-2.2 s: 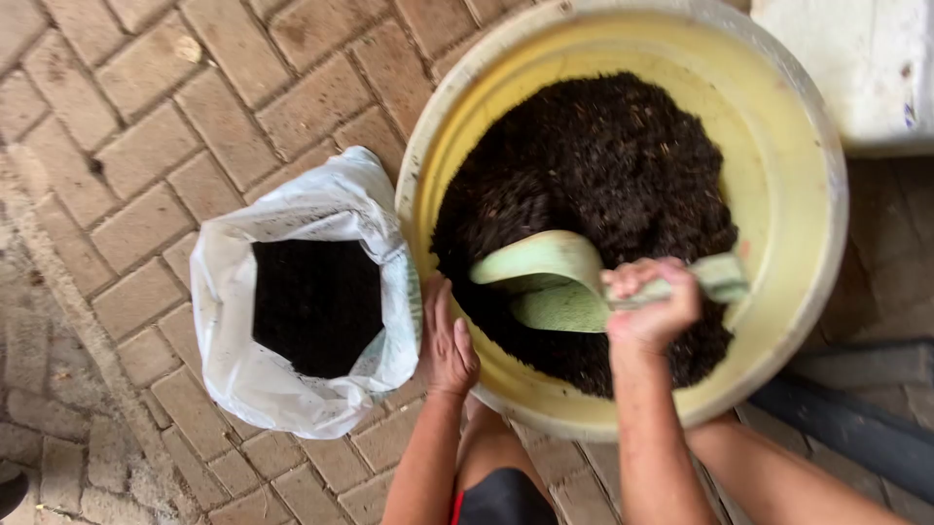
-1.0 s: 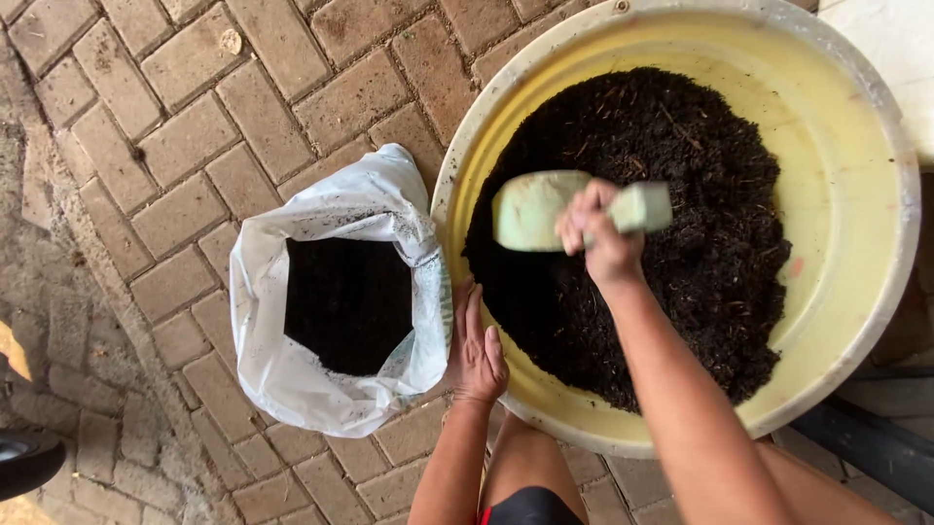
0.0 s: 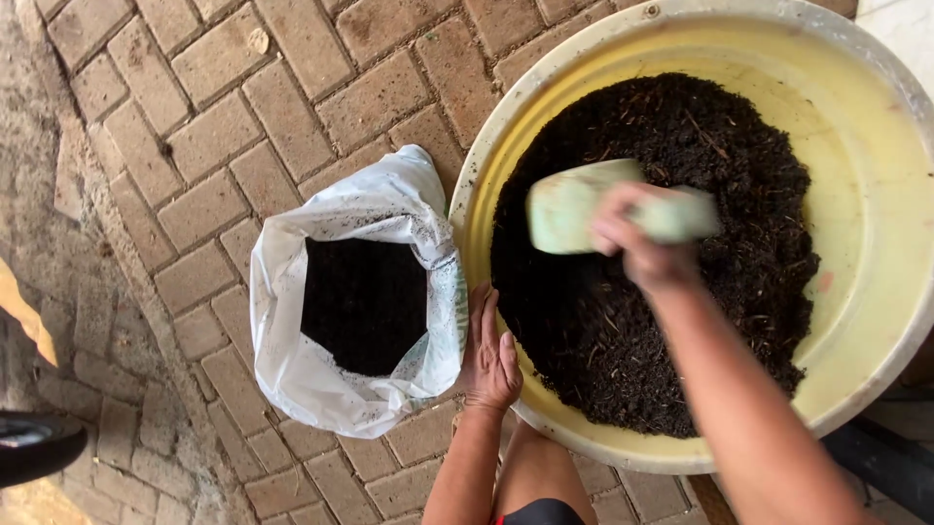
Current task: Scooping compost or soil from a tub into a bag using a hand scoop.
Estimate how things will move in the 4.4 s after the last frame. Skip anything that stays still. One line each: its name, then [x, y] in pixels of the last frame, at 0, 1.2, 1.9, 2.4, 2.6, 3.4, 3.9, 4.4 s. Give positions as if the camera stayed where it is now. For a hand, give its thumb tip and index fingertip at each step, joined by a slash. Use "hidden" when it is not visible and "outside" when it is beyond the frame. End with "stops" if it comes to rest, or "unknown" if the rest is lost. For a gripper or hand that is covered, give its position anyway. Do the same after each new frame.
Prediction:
pale green plastic hand scoop: [598, 207] [833, 218] [856, 376] [854, 354] [720, 470] [831, 207] [679, 118] [715, 297]
right hand: [604, 217]/[613, 237] [879, 243]/[868, 267] outside/[931, 433] outside [846, 524]/outside outside/[917, 268] [697, 124]/[702, 135] [824, 328]/[789, 340]

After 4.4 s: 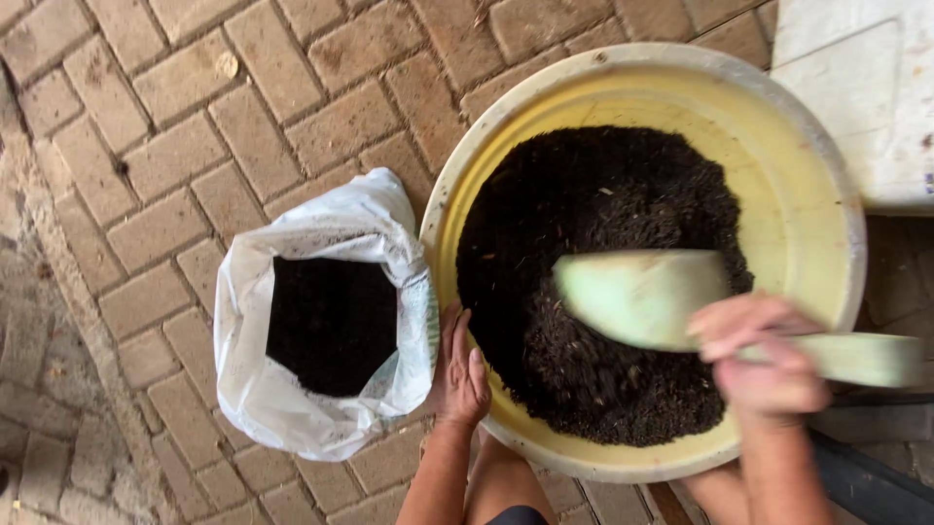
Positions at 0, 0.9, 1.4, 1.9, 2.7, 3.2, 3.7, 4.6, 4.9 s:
pale green plastic hand scoop: [674, 306] [685, 311] [639, 314] [690, 209] [666, 229] [739, 280] [717, 329] [703, 331] [700, 306]
white plastic bag of compost: [328, 318] [328, 318] [328, 318] [328, 318] [328, 318] [328, 318] [328, 318] [370, 309] [379, 318]
left hand: [474, 348]/[465, 310] [480, 345]/[468, 304] [479, 344]/[467, 305] [475, 351]/[466, 309] [481, 343]/[470, 302] [482, 334]/[469, 296] [511, 414]/[505, 369] [335, 416]/[343, 396] [341, 391]/[299, 382]
right hand: [770, 330]/[741, 344] [761, 345]/[745, 367] [691, 330]/[689, 345] [797, 198]/[782, 220] [731, 233]/[709, 262] [766, 297]/[763, 312] [781, 344]/[766, 360] [759, 423]/[781, 405] [752, 425]/[751, 382]

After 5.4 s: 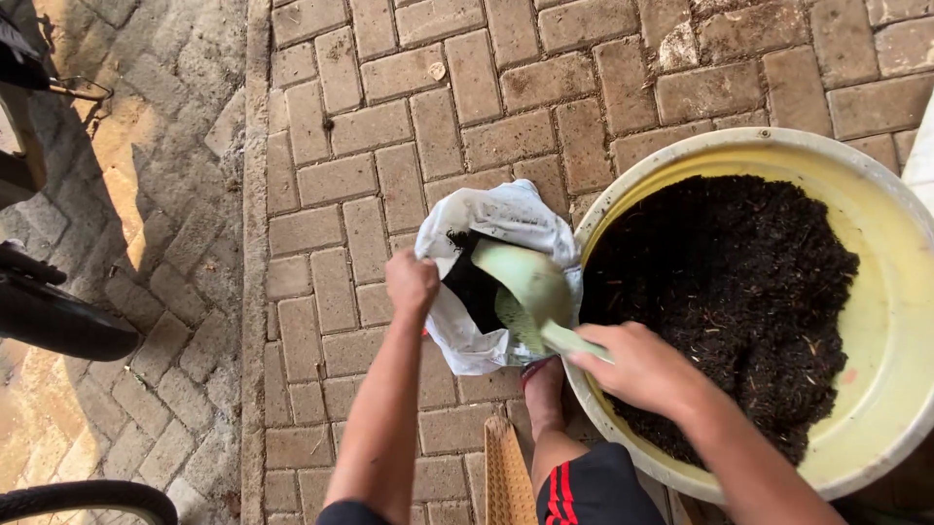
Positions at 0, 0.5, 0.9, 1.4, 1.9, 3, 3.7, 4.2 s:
pale green plastic hand scoop: [531, 292] [528, 274] [529, 273] [524, 308] [508, 276] [496, 317] [732, 356] [754, 423]
white plastic bag of compost: [496, 277] [521, 257] [505, 256] [505, 310] [497, 268] [499, 289] [508, 310] [486, 304]
left hand: [422, 265]/[422, 267] [468, 297]/[462, 280] [422, 273]/[423, 280] [450, 329]/[455, 312] [465, 290]/[405, 231] [443, 288]/[457, 240] [458, 294]/[445, 260] [455, 322]/[436, 289]
right hand: [574, 355]/[575, 348] [530, 322]/[535, 301] [530, 317]/[531, 302] [521, 356]/[530, 334] [520, 326]/[524, 313] [538, 376]/[532, 353] [774, 459]/[762, 415] [813, 515]/[801, 484]

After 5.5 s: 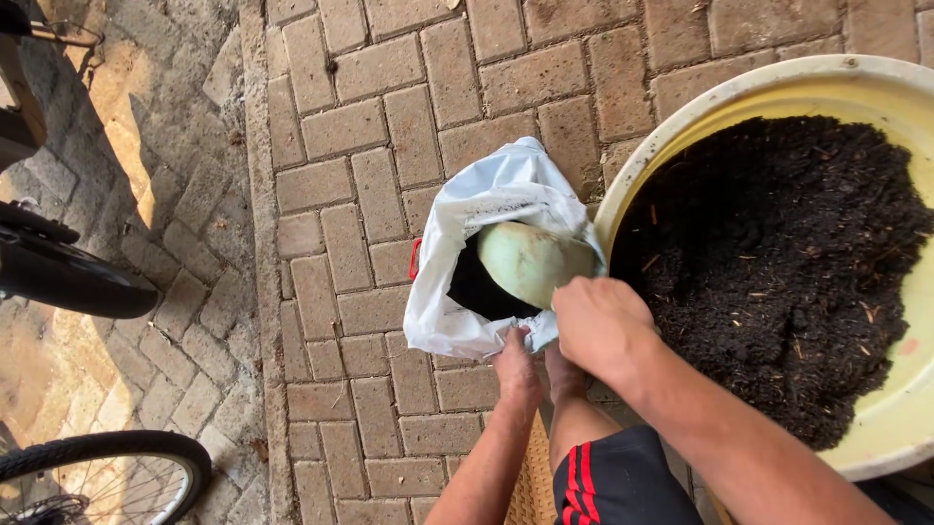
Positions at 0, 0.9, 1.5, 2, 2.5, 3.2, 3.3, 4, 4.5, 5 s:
pale green plastic hand scoop: [536, 267] [559, 175] [485, 233] [514, 285] [519, 320] [816, 339] [820, 333] [863, 391] [887, 389] [879, 362]
white plastic bag of compost: [502, 252] [512, 180] [463, 246] [498, 254] [488, 284] [491, 283] [498, 281] [531, 311] [558, 278] [545, 222]
left hand: [520, 329]/[519, 326] [539, 254]/[549, 247] [446, 339]/[448, 349] [525, 355]/[527, 357] [514, 413]/[504, 423] [524, 247]/[535, 234] [515, 249]/[527, 232] [525, 282]/[539, 265] [514, 209]/[532, 205] [591, 179]/[565, 91]
right hand: [584, 325]/[582, 328] [550, 246]/[554, 218] [534, 303]/[519, 279] [541, 339]/[536, 317] [595, 392]/[566, 374] [834, 470]/[826, 427] [841, 473]/[839, 432] [860, 500]/[880, 464] [884, 507]/[911, 474] [868, 496]/[891, 456]

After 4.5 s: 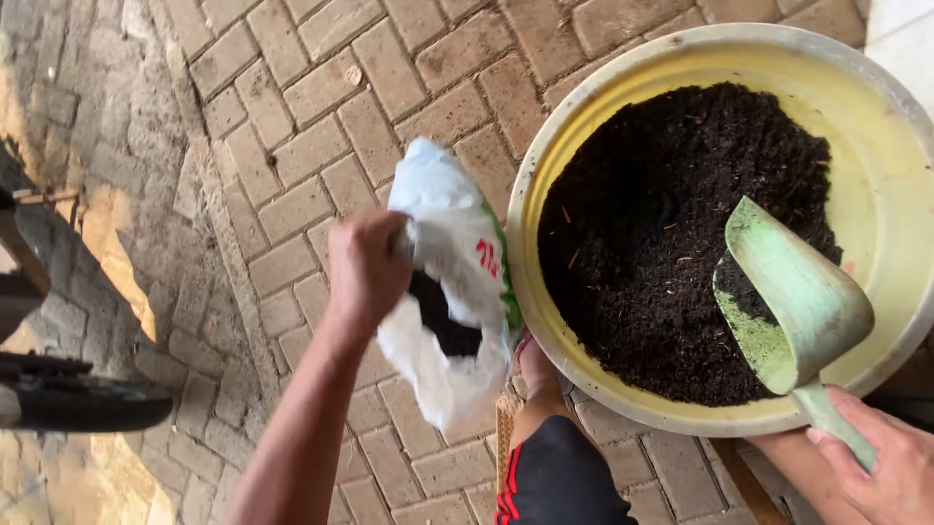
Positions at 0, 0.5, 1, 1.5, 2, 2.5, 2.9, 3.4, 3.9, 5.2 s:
pale green plastic hand scoop: [791, 309] [776, 286] [427, 233] [437, 236] [438, 207] [452, 254] [448, 250] [456, 254] [669, 334] [867, 432]
white plastic bag of compost: [445, 284] [417, 238] [415, 242] [416, 210] [423, 205] [430, 231] [433, 222] [439, 229] [423, 247] [431, 233]
left hand: [386, 234]/[402, 226] [449, 190]/[388, 124] [404, 296]/[392, 284] [420, 310]/[394, 286] [434, 297]/[400, 274] [441, 302]/[403, 274] [441, 300]/[433, 292] [455, 360]/[419, 317] [464, 372]/[470, 371] [600, 280]/[589, 284]
right hand: [815, 421]/[831, 383] [800, 414]/[808, 371] [485, 289]/[476, 270] [488, 291]/[482, 281] [484, 246]/[486, 242] [484, 313]/[485, 304] [456, 304]/[467, 296] [473, 305]/[483, 310] [702, 433]/[691, 433] [926, 522]/[931, 492]

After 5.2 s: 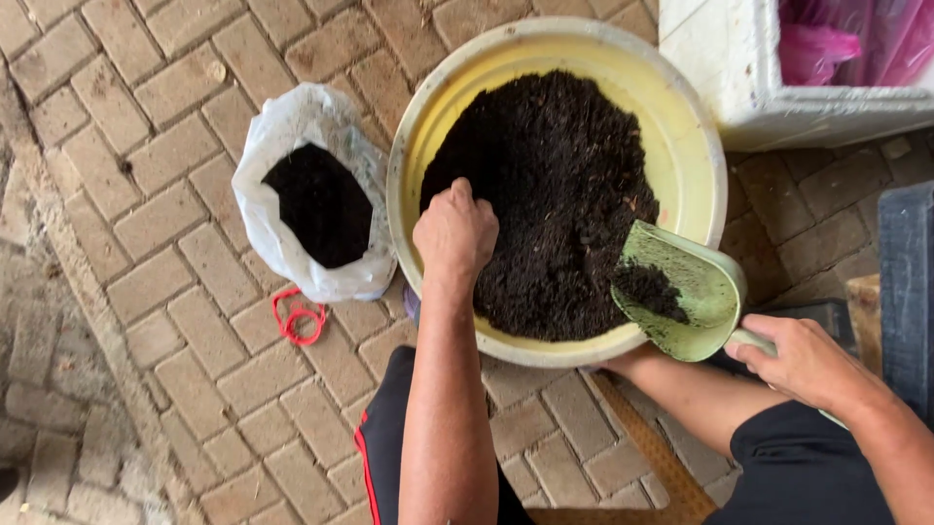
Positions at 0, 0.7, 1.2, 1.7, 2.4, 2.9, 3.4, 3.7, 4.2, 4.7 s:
pale green plastic hand scoop: [682, 296] [606, 151] [599, 131] [598, 207] [565, 277] [592, 183] [574, 296] [544, 293] [613, 195] [516, 212]
left hand: [470, 199]/[464, 208] [435, 183]/[439, 165] [418, 170]/[425, 156] [418, 174]/[421, 161] [467, 152]/[465, 133] [450, 147]/[448, 125] [464, 152]/[465, 129] [469, 146]/[471, 125] [452, 142]/[451, 116] [433, 135]/[434, 109]
right hand: [721, 345]/[724, 328] [625, 202]/[627, 196] [643, 168]/[636, 161] [662, 248]/[654, 239] [623, 299]/[619, 294] [639, 234]/[640, 227] [641, 306]/[630, 307] [599, 317]/[594, 312] [638, 255]/[645, 250] [561, 253]/[567, 252]

